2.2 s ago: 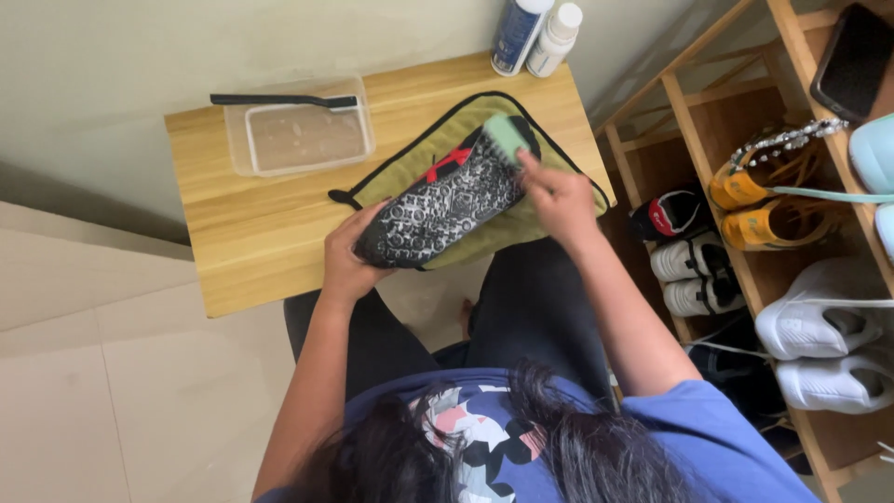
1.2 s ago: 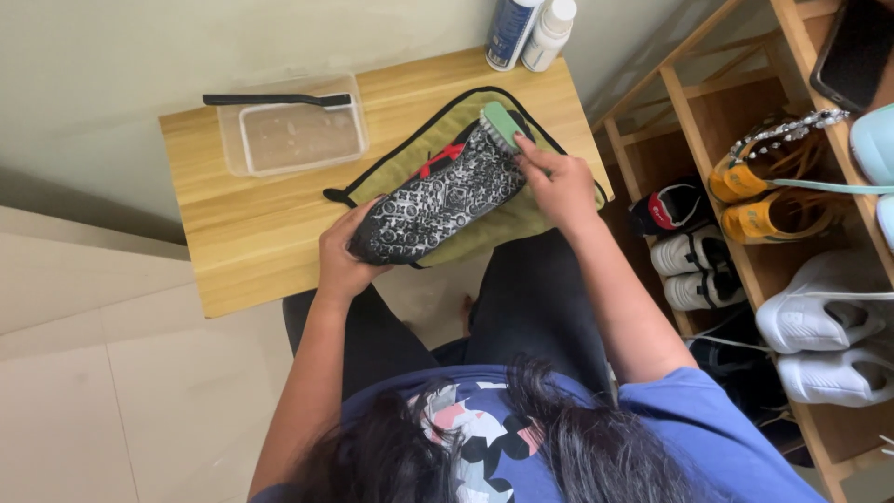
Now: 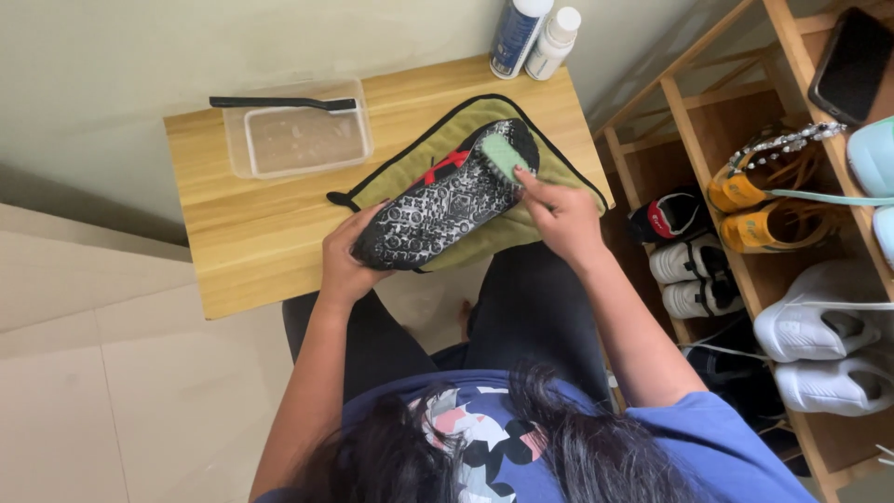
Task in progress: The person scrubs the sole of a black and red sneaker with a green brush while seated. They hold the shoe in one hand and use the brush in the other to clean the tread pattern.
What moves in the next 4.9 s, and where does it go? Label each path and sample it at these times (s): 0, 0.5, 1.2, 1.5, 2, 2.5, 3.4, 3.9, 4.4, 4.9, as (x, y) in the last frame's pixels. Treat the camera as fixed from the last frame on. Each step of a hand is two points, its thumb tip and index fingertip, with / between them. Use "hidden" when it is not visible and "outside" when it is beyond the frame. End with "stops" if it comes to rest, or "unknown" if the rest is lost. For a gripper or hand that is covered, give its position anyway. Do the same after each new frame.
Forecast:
green scrub brush: (506, 159) (492, 158) (517, 145) (525, 148) (517, 162) (513, 163) (521, 156) (524, 156) (522, 161) (523, 164)
right hand: (524, 199)/(516, 176) (525, 193)/(509, 182) (539, 186)/(530, 168) (538, 184)/(534, 166) (531, 198)/(527, 176) (527, 204)/(522, 183) (538, 192)/(532, 171) (541, 192)/(537, 172) (538, 196)/(533, 178) (540, 201)/(532, 181)

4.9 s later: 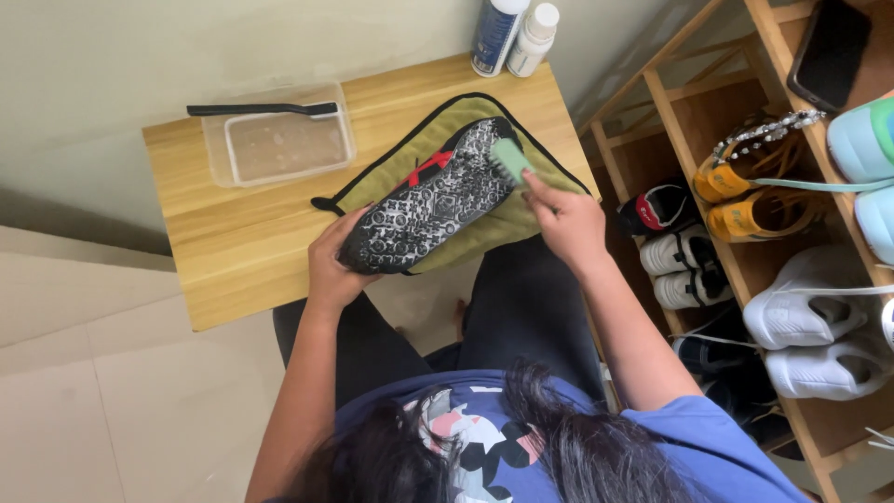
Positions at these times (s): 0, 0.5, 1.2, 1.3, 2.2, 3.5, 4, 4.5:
green scrub brush: (513, 163) (518, 168) (512, 178) (524, 172) (522, 184) (507, 156) (503, 150) (513, 157)
right hand: (532, 200)/(523, 180) (533, 206)/(527, 185) (527, 212)/(523, 195) (542, 204)/(537, 185) (537, 220)/(532, 200) (523, 192)/(518, 172) (522, 193)/(514, 170) (526, 197)/(521, 176)

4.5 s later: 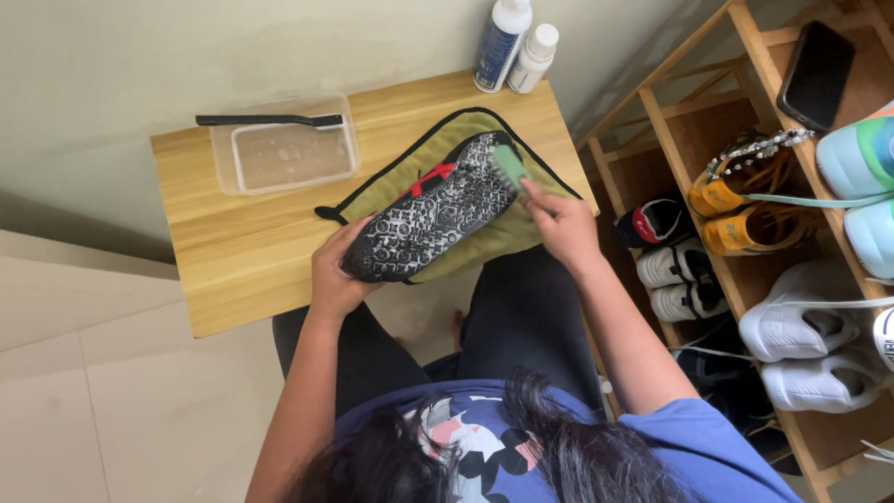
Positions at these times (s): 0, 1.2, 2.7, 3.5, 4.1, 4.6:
green scrub brush: (511, 168) (525, 188) (507, 158) (515, 148) stops
right hand: (524, 206)/(519, 186) (536, 224)/(534, 204) (517, 194)/(515, 174) (527, 179)/(525, 156) stops

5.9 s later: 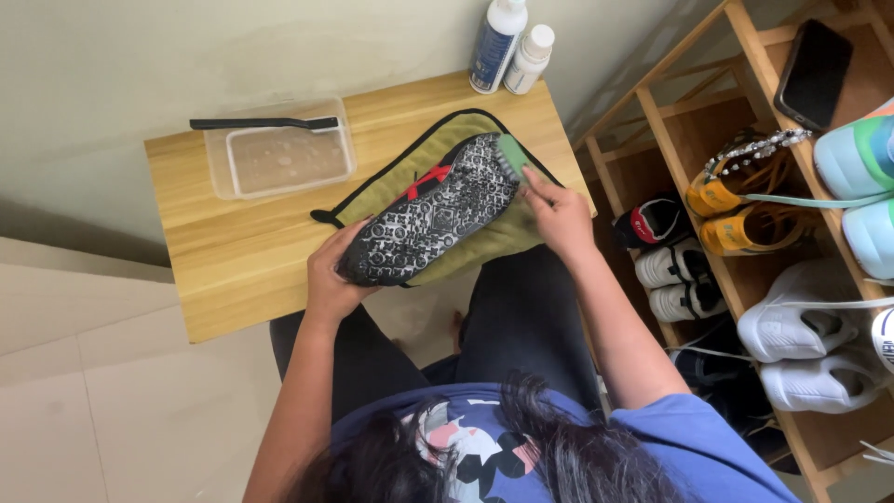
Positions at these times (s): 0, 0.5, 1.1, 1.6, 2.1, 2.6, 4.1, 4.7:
green scrub brush: (513, 158) (521, 163) (523, 166) (532, 172) (526, 168) (525, 165) stops
right hand: (522, 195)/(520, 172) (532, 198)/(531, 175) (535, 202)/(532, 183) (541, 204)/(541, 183) (539, 200)/(535, 179) (540, 198)/(535, 177) (534, 196)/(532, 173) (529, 194)/(526, 173)

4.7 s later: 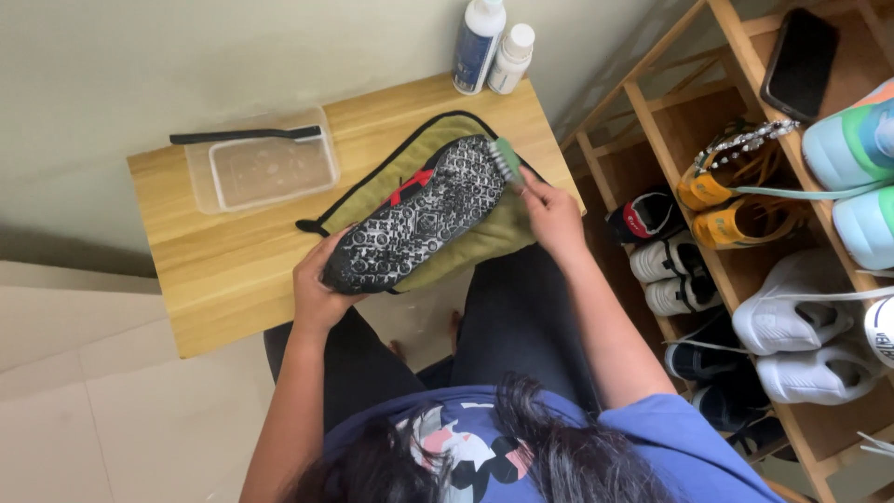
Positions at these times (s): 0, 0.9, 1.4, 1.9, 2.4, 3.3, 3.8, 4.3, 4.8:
green scrub brush: (507, 163) (502, 152) (512, 169) (511, 169) (515, 166) (514, 169) (504, 164) (511, 184) (510, 184)
right hand: (518, 195)/(515, 174) (511, 185)/(511, 161) (523, 200)/(521, 178) (524, 201)/(522, 178) (527, 197)/(524, 174) (523, 204)/(521, 179) (517, 201)/(513, 178) (526, 219)/(522, 197) (525, 220)/(522, 198)

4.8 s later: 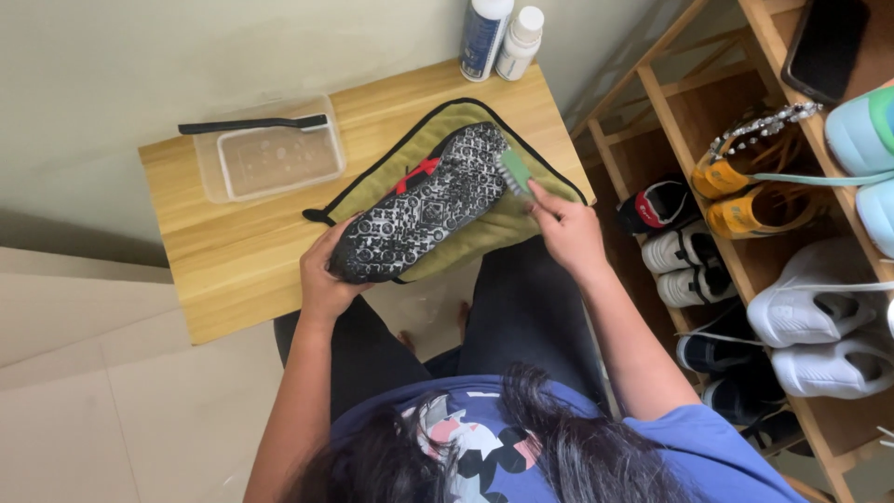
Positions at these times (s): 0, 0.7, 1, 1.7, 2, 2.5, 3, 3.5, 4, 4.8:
green scrub brush: (515, 173) (499, 158) (498, 143) (510, 139) (497, 140) (497, 147) (514, 175) (521, 181) (514, 189) (515, 195)
right hand: (531, 210)/(528, 187) (511, 194)/(509, 171) (509, 176)/(506, 154) (523, 170)/(520, 144) (511, 174)/(508, 148) (513, 184)/(510, 158) (522, 207)/(522, 183) (528, 211)/(527, 187) (521, 222)/(522, 196) (522, 230)/(523, 205)

